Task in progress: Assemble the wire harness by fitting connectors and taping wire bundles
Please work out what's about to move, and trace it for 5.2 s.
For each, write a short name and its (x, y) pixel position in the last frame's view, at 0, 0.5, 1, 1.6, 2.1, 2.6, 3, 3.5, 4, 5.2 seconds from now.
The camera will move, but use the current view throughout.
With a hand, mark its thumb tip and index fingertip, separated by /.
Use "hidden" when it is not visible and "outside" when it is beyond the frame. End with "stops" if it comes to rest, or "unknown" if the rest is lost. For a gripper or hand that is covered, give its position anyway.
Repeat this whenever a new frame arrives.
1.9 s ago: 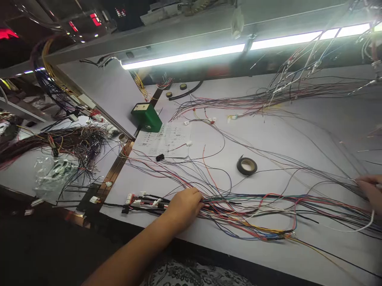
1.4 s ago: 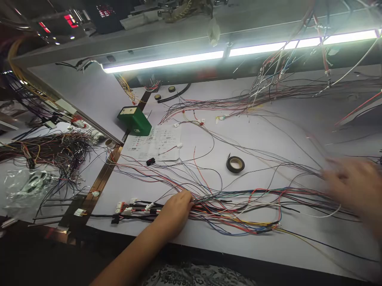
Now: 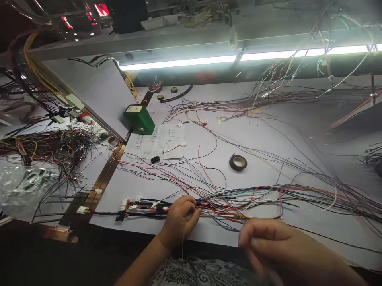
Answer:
multicolored wire harness with white connectors: (226, 205) (224, 203) (224, 199) (235, 193) (239, 194) (236, 207) (229, 208) (230, 202) (231, 204) (233, 205)
left hand: (197, 212)/(197, 215) (184, 190)/(182, 195) (191, 198)/(185, 213) (182, 189)/(178, 185) unknown
right hand: (248, 235)/(243, 240) (231, 230)/(215, 225) (216, 228)/(199, 216) (201, 206)/(196, 191) (206, 206)/(202, 196) (246, 210)/(239, 207) (256, 236)/(251, 237) (246, 234)/(233, 224) (258, 229)/(247, 222) (301, 267)/(272, 255)

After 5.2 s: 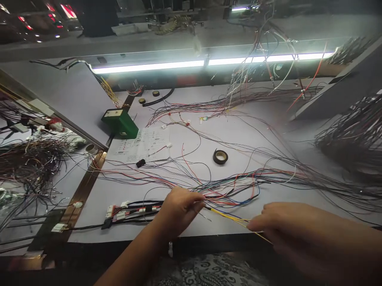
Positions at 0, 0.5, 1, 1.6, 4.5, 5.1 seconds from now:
multicolored wire harness with white connectors: (215, 195) (212, 192) (207, 194) (211, 194) (213, 193) (213, 192)
left hand: (203, 206)/(205, 202) (191, 177)/(197, 182) unknown
right hand: (270, 235)/(248, 229) (234, 154)/(230, 149) (193, 189)/(190, 184) (233, 177)/(228, 180) unknown

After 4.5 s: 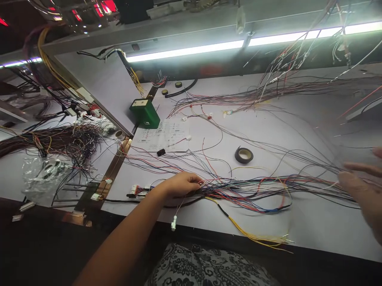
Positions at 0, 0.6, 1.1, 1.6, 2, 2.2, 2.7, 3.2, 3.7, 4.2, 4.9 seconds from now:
left hand: (200, 187)/(204, 188) (197, 192)/(202, 190) (201, 203)/(205, 193) (196, 175)/(201, 179) (162, 159)/(175, 167) (140, 151)/(152, 159) (210, 204)/(208, 208) (210, 249)/(208, 249) (220, 220)/(224, 220) (233, 213)/(236, 214) (233, 219)/(235, 213)

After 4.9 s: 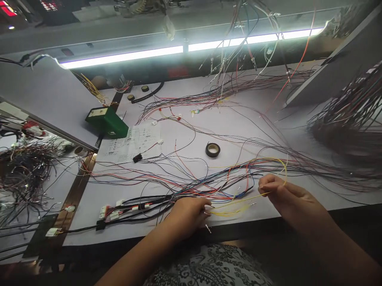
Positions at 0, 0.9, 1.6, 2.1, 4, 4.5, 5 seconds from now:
multicolored wire harness with white connectors: (203, 187) (201, 188) (192, 193) (195, 191) hidden hidden (179, 201)
left hand: (208, 214)/(210, 208) (164, 189)/(164, 188) (149, 180)/(158, 180) (161, 178)/(168, 179) unknown
right hand: (276, 187)/(265, 188) (179, 194)/(178, 197) (181, 192)/(179, 193) (182, 192)/(179, 193) unknown

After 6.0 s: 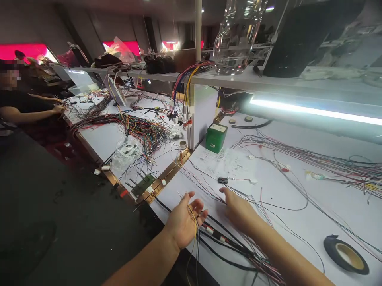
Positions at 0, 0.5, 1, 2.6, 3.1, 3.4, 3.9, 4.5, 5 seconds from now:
multicolored wire harness with white connectors: (254, 258) (289, 276) (255, 259) hidden hidden outside outside outside outside
left hand: (189, 192)/(192, 193) (193, 174)/(192, 174) (186, 145)/(191, 147) (342, 202)/(310, 187) (343, 176)/(339, 207) (299, 136)/(321, 155) (200, 92)/(216, 81) (181, 129)/(177, 134) (160, 121)/(166, 137)
right hand: (230, 206)/(221, 192) (242, 244)/(224, 226) unknown

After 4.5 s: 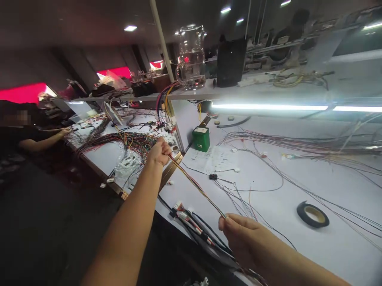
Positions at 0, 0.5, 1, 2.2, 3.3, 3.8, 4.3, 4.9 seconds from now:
multicolored wire harness with white connectors: (239, 262) (225, 252) (233, 253) (259, 268) outside hidden outside (282, 280)
left hand: (165, 136)/(162, 141) (146, 132)/(153, 144) (180, 171)/(182, 176) (193, 158)/(195, 160) (217, 65)/(261, 65) unknown
right hand: (226, 216)/(225, 233) (224, 199)/(216, 210) (206, 190)/(202, 192) unknown

